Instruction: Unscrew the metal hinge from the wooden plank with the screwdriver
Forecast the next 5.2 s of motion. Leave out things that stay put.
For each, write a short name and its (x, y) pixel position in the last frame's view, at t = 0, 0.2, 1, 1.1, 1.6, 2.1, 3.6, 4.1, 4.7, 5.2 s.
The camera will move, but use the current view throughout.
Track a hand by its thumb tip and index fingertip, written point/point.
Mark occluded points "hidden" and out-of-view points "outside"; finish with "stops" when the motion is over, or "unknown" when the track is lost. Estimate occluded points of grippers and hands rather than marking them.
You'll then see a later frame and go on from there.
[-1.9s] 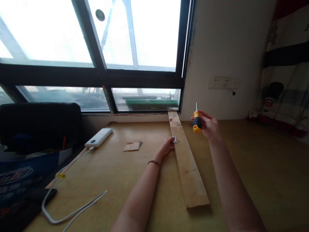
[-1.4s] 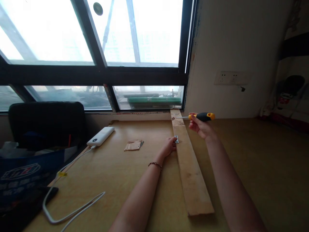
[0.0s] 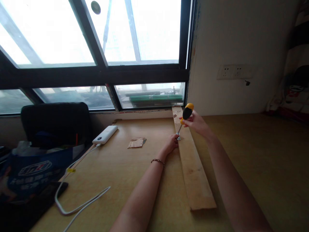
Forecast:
yellow and black screwdriver: (185, 117) (187, 115) (185, 115) (183, 115) (192, 116) (190, 117) (186, 116) (189, 115) (207, 135) (208, 140)
right hand: (180, 120)/(183, 116) (180, 117)/(186, 118) (179, 118)/(182, 116) (178, 119)/(181, 116) (186, 117)/(190, 116) (185, 118)/(189, 118) (180, 121)/(184, 117) (182, 117)/(189, 115) (203, 134)/(205, 130) (208, 140)/(210, 134)

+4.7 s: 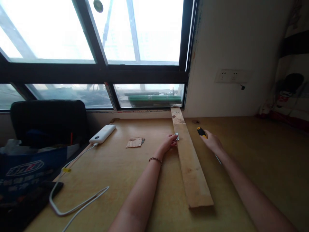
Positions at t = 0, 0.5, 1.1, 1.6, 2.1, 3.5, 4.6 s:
yellow and black screwdriver: (205, 136) (206, 141) (207, 144) stops
left hand: (178, 135)/(176, 139) (179, 135)/(176, 138) (178, 135)/(177, 138) (177, 135)/(176, 133) (178, 135)/(178, 133) (179, 133)/(178, 133) (174, 125)/(175, 125)
right hand: (202, 135)/(203, 131) (205, 141)/(207, 134) (184, 138)/(177, 137) stops

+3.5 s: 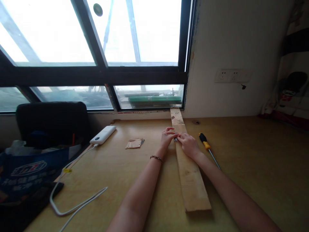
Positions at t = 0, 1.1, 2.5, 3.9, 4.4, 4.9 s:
left hand: (178, 134)/(177, 133) (172, 126)/(174, 126) (178, 140)/(177, 140) (145, 142)/(144, 138) (144, 143)/(140, 139) (160, 143)/(158, 139)

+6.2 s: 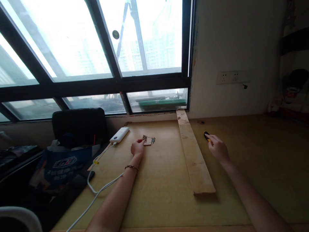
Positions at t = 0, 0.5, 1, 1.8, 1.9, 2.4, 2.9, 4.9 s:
long wooden plank: (193, 151) (193, 151) (193, 151) (193, 151) (193, 151) (193, 151) (193, 151) (121, 153)
left hand: (145, 141)/(143, 141) (147, 142)/(145, 142) (146, 142)/(145, 141) (147, 142)/(144, 141) (147, 142)/(144, 141) (149, 142)/(147, 141) (149, 142)/(146, 140) (118, 145)/(117, 146)
right hand: (212, 142)/(206, 135) (211, 143)/(205, 136) (212, 142)/(206, 135) (213, 142)/(206, 136) (212, 142)/(206, 136) (212, 143)/(205, 136) (205, 144)/(199, 139) (204, 141)/(202, 143)

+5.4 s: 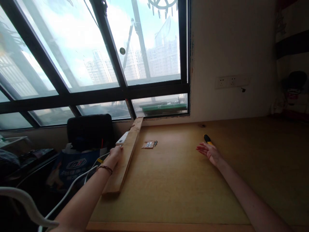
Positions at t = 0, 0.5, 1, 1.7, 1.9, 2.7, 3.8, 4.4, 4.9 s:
yellow and black screwdriver: (209, 141) (210, 144) (204, 141) (161, 143) (159, 147) stops
right hand: (203, 143)/(201, 144) (212, 148)/(213, 147) (210, 147)/(208, 145) (192, 152)/(192, 141) (192, 153)/(191, 142) (193, 152)/(192, 142) (193, 151)/(192, 142) (187, 160)/(187, 144) (186, 173)/(181, 154)

